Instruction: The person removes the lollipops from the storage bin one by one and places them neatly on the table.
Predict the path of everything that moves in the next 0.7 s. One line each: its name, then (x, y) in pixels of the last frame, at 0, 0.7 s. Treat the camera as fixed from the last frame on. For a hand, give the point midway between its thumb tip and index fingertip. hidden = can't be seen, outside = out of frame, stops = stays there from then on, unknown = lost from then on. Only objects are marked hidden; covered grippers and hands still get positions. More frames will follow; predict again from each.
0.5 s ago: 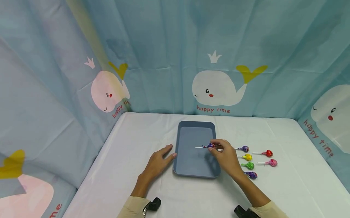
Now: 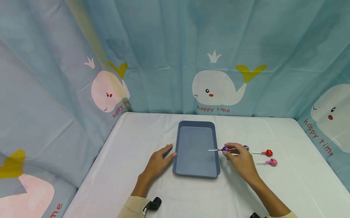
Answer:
purple lollipop: (223, 149) (247, 156)
right hand: (221, 149) (245, 155)

